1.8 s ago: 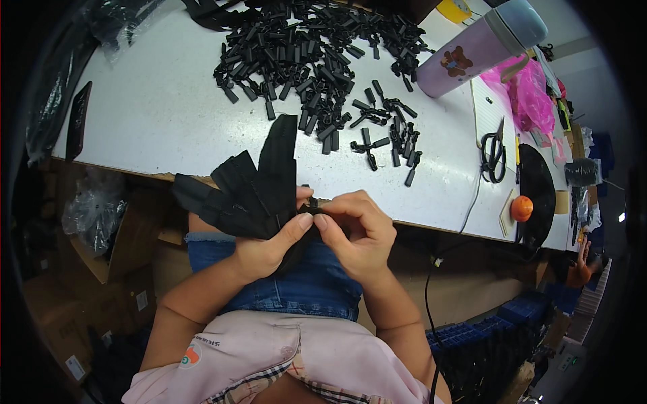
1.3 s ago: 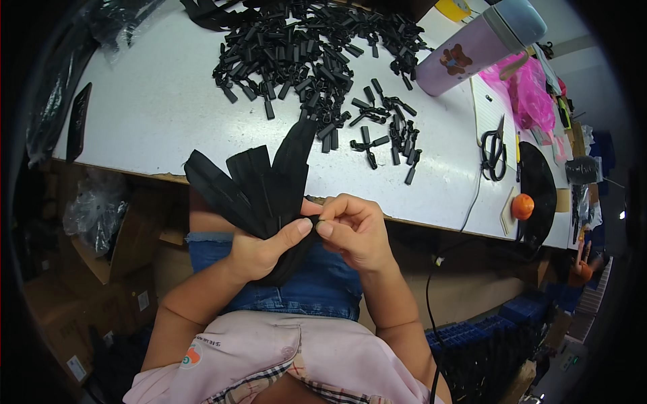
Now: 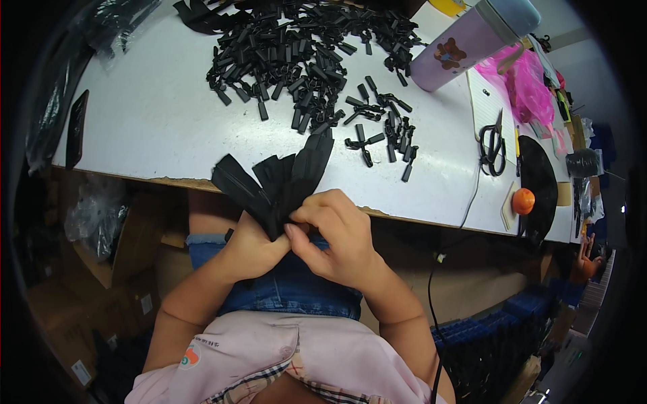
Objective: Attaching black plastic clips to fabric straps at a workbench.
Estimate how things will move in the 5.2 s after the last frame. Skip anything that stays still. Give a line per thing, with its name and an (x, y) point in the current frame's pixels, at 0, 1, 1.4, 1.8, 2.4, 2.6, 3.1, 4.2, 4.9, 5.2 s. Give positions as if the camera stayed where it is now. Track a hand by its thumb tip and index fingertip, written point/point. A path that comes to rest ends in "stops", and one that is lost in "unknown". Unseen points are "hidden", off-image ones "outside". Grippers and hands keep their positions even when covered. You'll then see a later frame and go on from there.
bunch of black fabric straps: (275, 192) (260, 189) (264, 199) (256, 194) (255, 198) (256, 198) (258, 207) (262, 191) (241, 200) (240, 193)
black plastic clip: (367, 141) (365, 134) (313, 199) (306, 193) (304, 197) (303, 191) hidden hidden hidden hidden
black plastic clip: (363, 147) (363, 147) (363, 147) (363, 147) (363, 147) (363, 147) (363, 147) (363, 147) (363, 147) (392, 156)
left hand: (302, 224)/(303, 201) (298, 213)/(299, 203) (307, 220)/(309, 204) (305, 221)/(308, 203) (299, 224)/(306, 205) (304, 223)/(307, 205) (304, 225)/(306, 214) (305, 221)/(303, 209) (277, 211)/(279, 199) (277, 210)/(279, 193)
right hand: (296, 226)/(306, 216) (354, 156)/(361, 157) (325, 216)/(322, 208) (321, 217)/(317, 204) (318, 227)/(317, 223) (312, 223)/(313, 216) (314, 227)/(317, 222) (321, 228)/(325, 221) (329, 200)/(347, 179) (366, 182)/(371, 171)

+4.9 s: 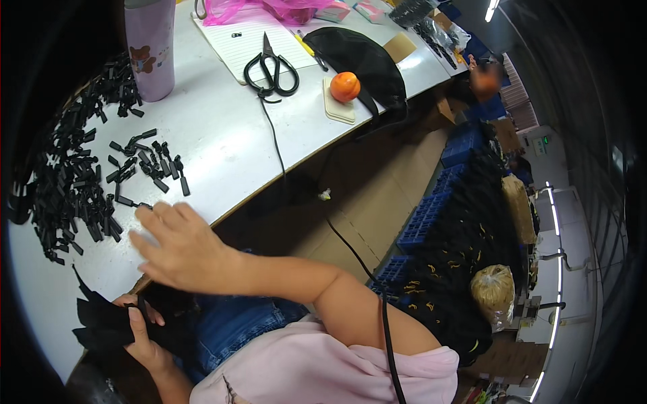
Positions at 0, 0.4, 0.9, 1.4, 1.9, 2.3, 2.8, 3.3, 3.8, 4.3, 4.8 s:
bunch of black fabric straps: (111, 323) (109, 319) (109, 319) (108, 319) (105, 321) (105, 325) (104, 333) (106, 322) (114, 316) (122, 316) (127, 326)
black plastic clip: (133, 204) (152, 194) (115, 279) (120, 283) (114, 287) (123, 286) (126, 302) hidden hidden hidden (145, 305)
left hand: (132, 309)/(131, 298) (135, 306)/(130, 293) (137, 306)/(129, 290) (135, 306)/(127, 289) (132, 304)/(126, 292) (127, 306)/(113, 287) (127, 312)/(114, 296) (136, 309)/(126, 293) (147, 302)/(137, 286) (144, 308)/(136, 293) (153, 310)/(146, 300)
right hand: (150, 269)/(145, 243) (165, 226)/(159, 215) (140, 305)/(134, 297) (143, 306)/(144, 297) (140, 299)/(141, 294) (138, 303)/(138, 296) (138, 305)/(141, 298) (147, 306)/(151, 301) (150, 291)/(152, 289) (153, 297)/(158, 297) (157, 301)/(151, 298)

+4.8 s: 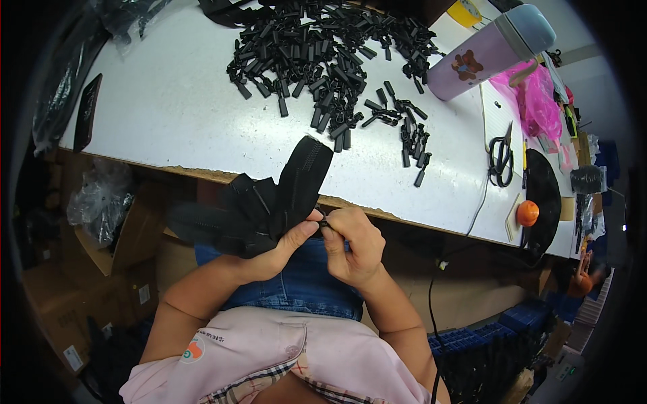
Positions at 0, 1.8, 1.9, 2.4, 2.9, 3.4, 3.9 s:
bunch of black fabric straps: (265, 210) (264, 184) (261, 186) (295, 199) (298, 202) (288, 192) (261, 195)
left hand: (314, 228)/(316, 215) (297, 207)/(302, 203) (298, 210)/(305, 208) (320, 233)/(323, 227) (303, 204)/(325, 228) (322, 231)/(322, 219) (311, 226)/(313, 215)
right hand: (323, 225)/(328, 221) (333, 213)/(350, 183) (352, 186)/(382, 153) (324, 215)/(334, 197) (316, 253)/(317, 246) (324, 215)/(330, 197) (323, 228)/(323, 221)

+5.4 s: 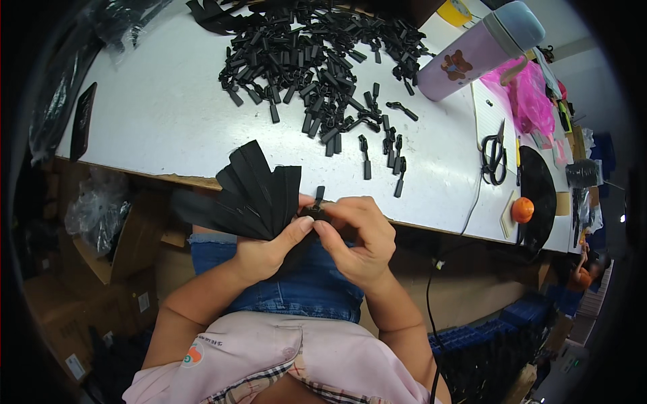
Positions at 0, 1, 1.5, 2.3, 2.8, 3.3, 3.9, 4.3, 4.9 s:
bunch of black fabric straps: (255, 202) (261, 198) (269, 197) (257, 214) (271, 218) (272, 201) (257, 215) (266, 208) (249, 229)
black plastic clip: (317, 200) (321, 202) (323, 199) (318, 213) hidden hidden hidden hidden hidden
left hand: (307, 222)/(313, 208) (308, 223)/(317, 205) (314, 220)/(321, 205) (311, 235)/(312, 231) (312, 235)/(314, 218) (308, 233)/(309, 208) (310, 235)/(310, 232) (308, 230)/(308, 223) (307, 232)/(307, 221)
right hand: (321, 225)/(328, 217) (321, 225)/(322, 223) (322, 223)/(325, 219) (323, 232)/(329, 223) (323, 232)/(329, 219) (321, 228)/(327, 222) (323, 239)/(329, 228) (313, 235)/(319, 211) (324, 228)/(321, 226)

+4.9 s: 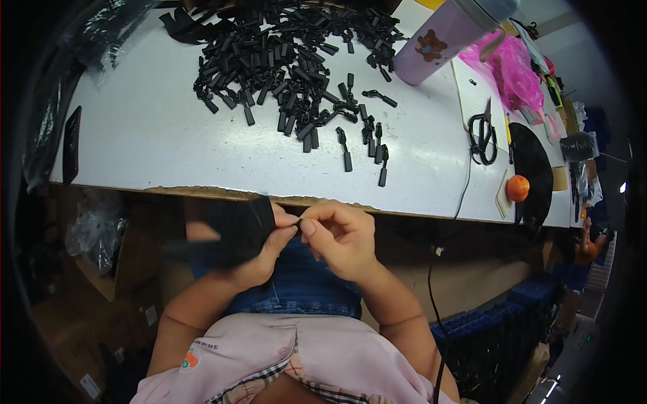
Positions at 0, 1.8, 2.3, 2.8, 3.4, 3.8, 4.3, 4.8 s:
bunch of black fabric straps: (235, 232) (233, 207) (238, 199) (235, 205) (232, 197) (256, 199) (235, 256) (253, 195)
black plastic clip: (372, 138) (299, 197) hidden hidden hidden hidden hidden hidden
left hand: (291, 230)/(291, 219) (289, 218)/(288, 201) (290, 220)/(296, 206) (294, 223)/(298, 207) (281, 212)/(284, 208) (297, 230)/(296, 216) (299, 234)/(300, 225) (293, 213)/(293, 197)
right hand: (307, 225)/(305, 224) (304, 218)/(306, 211) (305, 219)/(307, 217) (307, 223)/(304, 224) (292, 248)/(295, 239) (314, 207)/(316, 199) (307, 222)/(304, 223) (361, 159)/(368, 147)

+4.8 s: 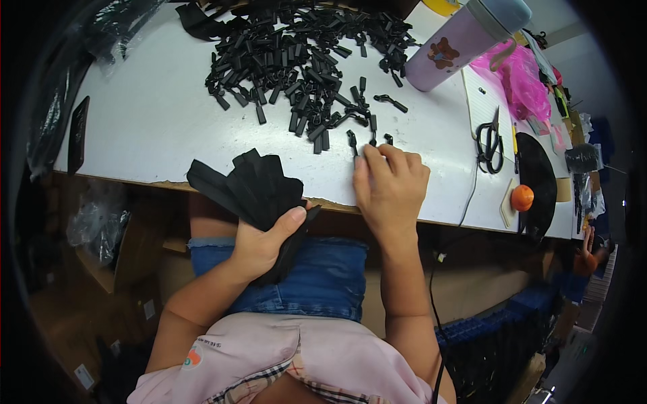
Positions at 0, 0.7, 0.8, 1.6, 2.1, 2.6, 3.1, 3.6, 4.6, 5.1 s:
bunch of black fabric straps: (259, 194) (263, 212) (262, 213) (240, 204) (243, 199) (244, 200) (249, 201) (243, 186) (256, 190) (255, 189)
black plastic clip: (373, 133) (312, 217) (311, 216) (303, 206) (306, 207) (305, 201) hidden hidden hidden hidden
black plastic clip: (389, 143) (389, 143) (389, 143) (389, 143) (389, 143) (389, 143) (389, 143) (389, 143) (352, 174) (328, 193)
left hand: (299, 213)/(299, 197) (311, 225)/(312, 219) (310, 225)/(309, 221) (293, 217)/(294, 197) (293, 216)/(296, 198) (294, 221)/(299, 203) (299, 223)/(306, 211) (284, 201)/(288, 198) (294, 212)/(300, 205) (303, 213)/(302, 200)
right hand: (367, 162)/(375, 150) (328, 222)/(322, 212) (325, 221)/(319, 212) (311, 218)/(311, 211) (313, 217)/(312, 214) (309, 223)/(309, 223) (310, 231)/(310, 226) (296, 241)/(298, 222) (371, 157)/(376, 149) (341, 192)/(336, 185)

